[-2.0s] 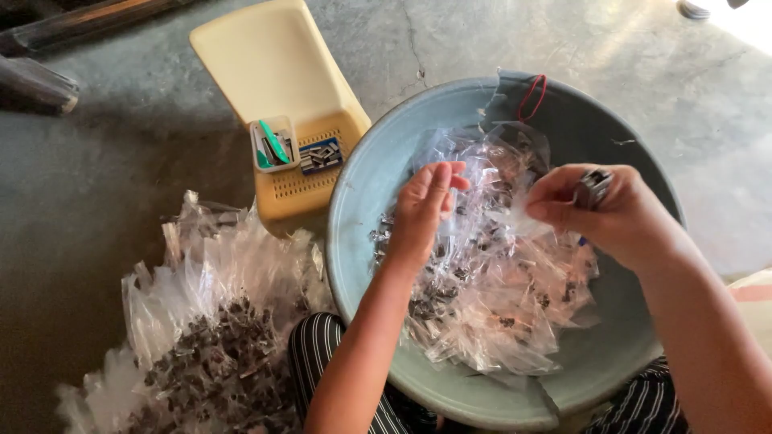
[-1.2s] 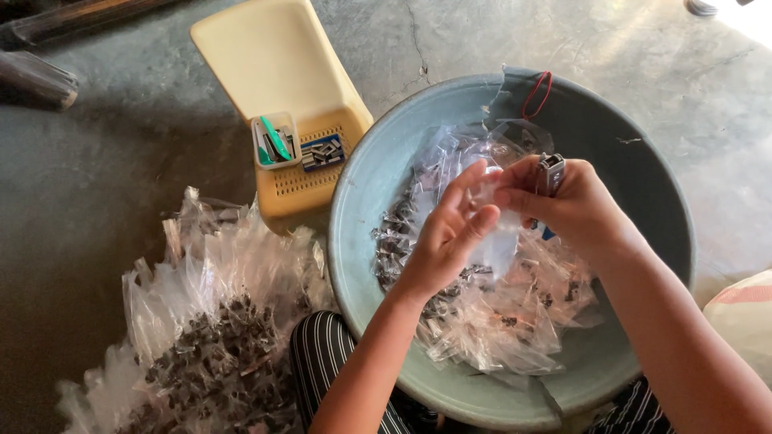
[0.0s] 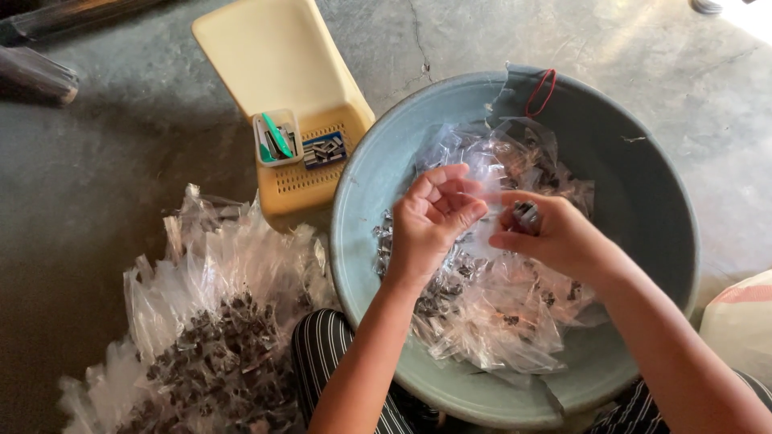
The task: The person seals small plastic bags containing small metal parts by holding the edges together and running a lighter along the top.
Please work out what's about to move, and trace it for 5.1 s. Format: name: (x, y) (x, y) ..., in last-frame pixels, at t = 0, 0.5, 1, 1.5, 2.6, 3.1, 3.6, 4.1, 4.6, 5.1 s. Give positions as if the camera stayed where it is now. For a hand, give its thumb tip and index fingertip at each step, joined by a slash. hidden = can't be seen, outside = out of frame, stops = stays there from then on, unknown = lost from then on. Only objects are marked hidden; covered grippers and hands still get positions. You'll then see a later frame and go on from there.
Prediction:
small metal and blue stapler: (526, 218) (560, 203) (581, 195) (565, 198) (584, 171) (611, 204) (634, 233) (683, 210) (596, 211) (642, 212)
bunch of small clear plastic packets: (480, 224) (497, 234) (506, 234) (495, 232) (498, 263) (140, 312) stops
bunch of small clear plastic packets: hidden hidden hidden hidden hidden hidden hidden (475, 196) (534, 181) (557, 209)
left hand: (487, 210)/(463, 167) (497, 239)/(499, 191) (483, 214)/(504, 203) (479, 233)/(501, 223) (494, 294)/(491, 301) (179, 321)/(148, 334) (205, 272)/(193, 259) (477, 210)/(460, 206) (556, 207)/(547, 208) (557, 226)/(551, 231)
right hand: (492, 249)/(494, 210) (501, 221)/(506, 206) (525, 202)/(524, 154) (512, 212)/(512, 206) (563, 129)/(564, 164) unknown

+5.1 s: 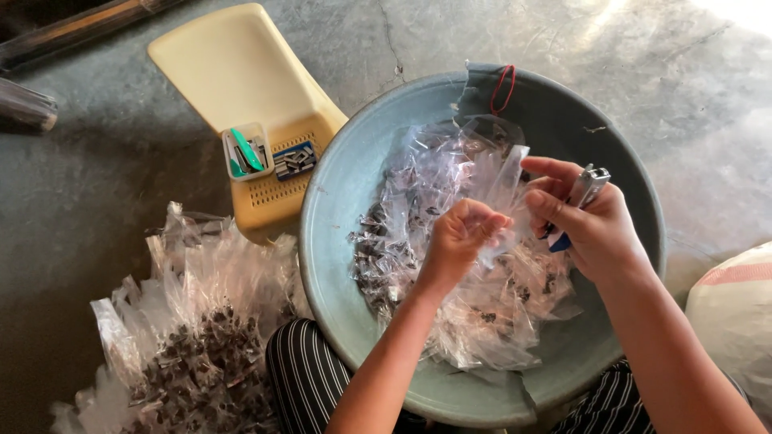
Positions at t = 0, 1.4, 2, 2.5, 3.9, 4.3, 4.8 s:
small metal and blue stapler: (579, 203) (645, 189) (576, 215) (555, 209) (539, 193) (510, 210) (521, 172)
bunch of small clear plastic packets: (501, 205) (544, 183) (513, 243) (481, 243) (465, 230) (457, 223) (468, 249)
left hand: (501, 222)/(498, 227) (448, 229)/(436, 225) (455, 213)/(450, 214) (477, 245)/(474, 244) (473, 239)/(491, 254) (460, 221)/(469, 250) (459, 284)/(459, 293)
right hand: (532, 197)/(527, 168) (582, 181)/(585, 185) (529, 217)/(530, 215) (501, 217)/(499, 210) (483, 207)/(492, 205) (486, 170)/(474, 168) (507, 126)/(504, 185)

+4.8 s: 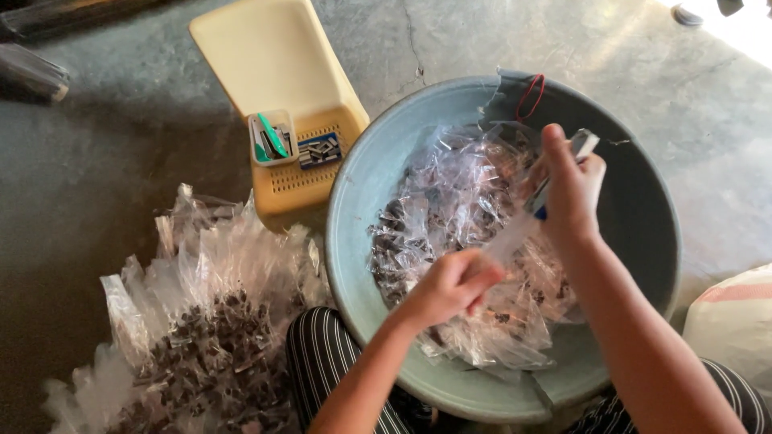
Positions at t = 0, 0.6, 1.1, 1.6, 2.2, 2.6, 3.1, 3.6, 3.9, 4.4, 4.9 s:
small metal and blue stapler: (562, 171) (584, 212) (599, 195) (610, 197) (590, 208) (674, 210) (680, 209) (628, 195) (619, 202) (610, 204) (661, 204)
bunch of small clear plastic packets: (509, 241) (146, 321) (154, 301) (154, 301) (154, 301) hidden hidden hidden hidden hidden hidden
bunch of small clear plastic packets: hidden hidden (559, 207) (549, 206) (528, 231) (575, 230) (583, 216) (555, 199) (549, 218) (544, 221) (566, 214)
left hand: (493, 276)/(492, 286) (175, 353)/(153, 349) (417, 208)/(397, 192) (468, 219)/(464, 223) (529, 229)/(546, 231) (443, 202)/(443, 202) (468, 169)/(469, 175) (546, 197)/(550, 173) (539, 218)/(557, 200) (558, 254)/(567, 229) (413, 205)/(402, 206)
right hand: (553, 126)/(543, 184) (568, 216)/(567, 224) (577, 205)/(580, 201) (595, 196)/(592, 196) (546, 212)/(539, 207) (617, 200)/(614, 200) (624, 200)/(620, 202) (581, 195)/(573, 165) (568, 206)/(555, 191) (563, 208)/(565, 205) (601, 203)/(604, 200)

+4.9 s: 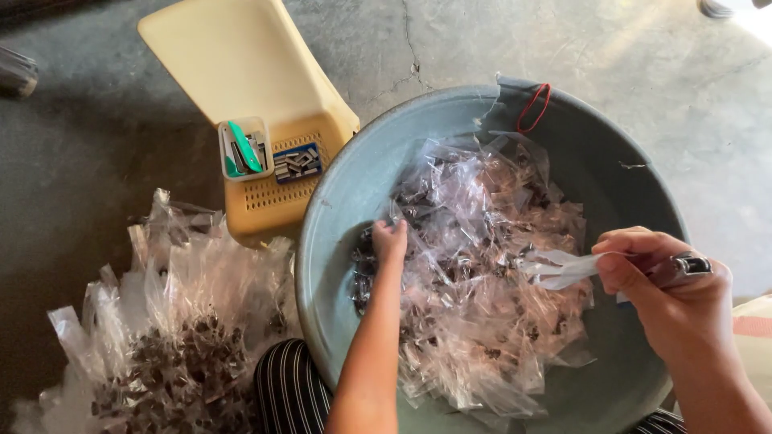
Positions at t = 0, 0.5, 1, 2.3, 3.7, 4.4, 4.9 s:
small metal and blue stapler: (675, 270) (614, 267) (612, 273) (599, 245) (748, 278) (697, 272) (610, 287)
bunch of small clear plastic packets: (562, 268) (546, 268) (536, 295) (211, 285) hidden hidden hidden
bunch of small clear plastic packets: hidden hidden hidden hidden (641, 224) (602, 266) (529, 297)
left hand: (401, 221)/(390, 220) (524, 261)/(531, 239) (547, 299)/(554, 304) (218, 306)/(227, 300) (495, 258)/(486, 257) (415, 250)/(419, 257) (543, 297)/(543, 276)
right hand: (604, 260)/(608, 256) (564, 265)/(557, 227) (553, 276)/(564, 267) (567, 237)/(571, 260) (675, 243)/(674, 242) (633, 248)/(633, 248) (551, 282)/(554, 264)

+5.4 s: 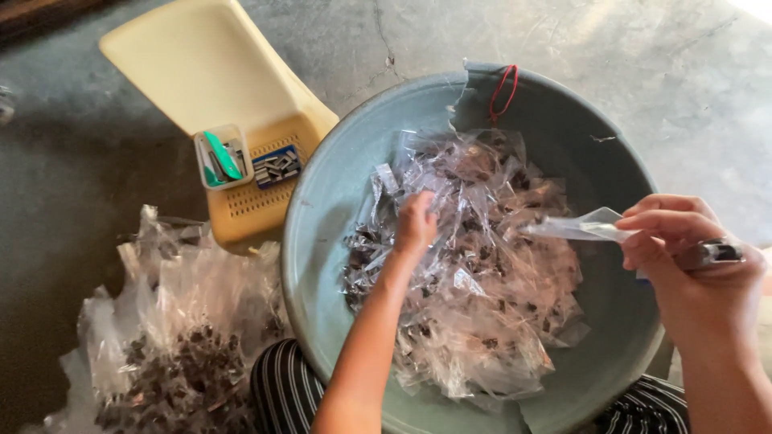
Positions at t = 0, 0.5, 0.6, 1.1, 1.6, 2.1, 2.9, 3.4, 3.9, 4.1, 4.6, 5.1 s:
small metal and blue stapler: (702, 256) (688, 256) (689, 259) (713, 262) (634, 240) (598, 244) (650, 243) (559, 265) (524, 272) (513, 246) (467, 250) (498, 204)
bunch of small clear plastic packets: (577, 227) (559, 256) (556, 257) (578, 257) (538, 239) (511, 276) (542, 241) (478, 286) (434, 322) (438, 290) (416, 267) (428, 300)
left hand: (430, 215)/(438, 203) (428, 237)/(428, 240) (421, 227)/(423, 228) (427, 202)/(430, 209) (473, 185)/(464, 162) (523, 254)/(508, 204) (367, 259)/(362, 256) (411, 230)/(408, 226) (437, 321)/(435, 279) (448, 310)/(469, 299) (417, 272)/(428, 296) (399, 350)/(404, 359)
right hand: (625, 230)/(624, 230) (611, 236)/(617, 237) (612, 235)/(615, 234) (624, 238)/(631, 232) (572, 234)/(570, 233) (532, 248)/(529, 242) (577, 232)/(578, 234) (499, 264)/(498, 258) (456, 285)/(457, 277) (449, 259)/(456, 257) (445, 208)/(424, 207) (475, 158)/(474, 204)

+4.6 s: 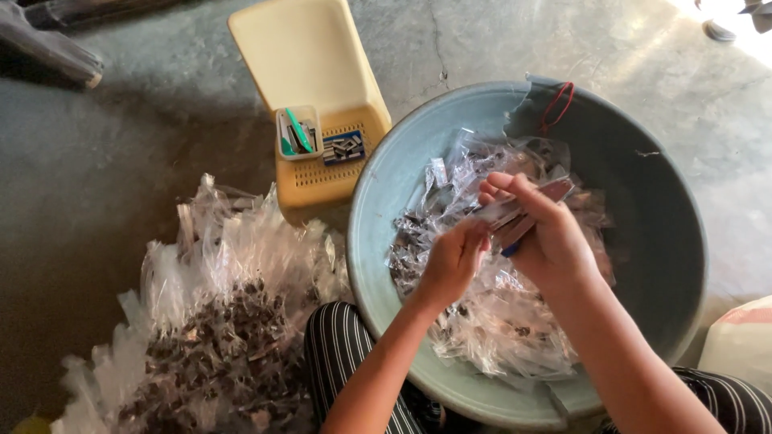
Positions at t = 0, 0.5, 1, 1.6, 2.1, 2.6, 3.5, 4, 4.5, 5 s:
small metal and blue stapler: (533, 213) (558, 184) (471, 233) (583, 223) (732, 214) (718, 218) outside outside outside (682, 215)
bunch of small clear plastic packets: (485, 224) (487, 259) (166, 306) (178, 290) (178, 290) (178, 290) hidden hidden hidden hidden
bunch of small clear plastic packets: hidden hidden hidden (539, 219) (635, 212) (619, 220) (675, 220) (682, 215) (675, 218) (609, 235)
left hand: (486, 228)/(490, 254) (456, 301)/(459, 311) (172, 344)/(164, 360) (347, 222)/(351, 202) (505, 281)/(500, 271) (565, 206)/(571, 210) (494, 244)/(506, 237) (552, 198)/(551, 208) (560, 168)/(545, 158) (615, 211)/(611, 209)
right hand: (519, 174)/(497, 175) (543, 142)/(535, 183) (468, 237)/(457, 238) (560, 224)/(557, 215) (669, 192)/(678, 199) (663, 205)/(659, 203) (727, 203)/(741, 201) (749, 204)/(767, 203) (704, 208)/(712, 205) (629, 211)/(624, 206)

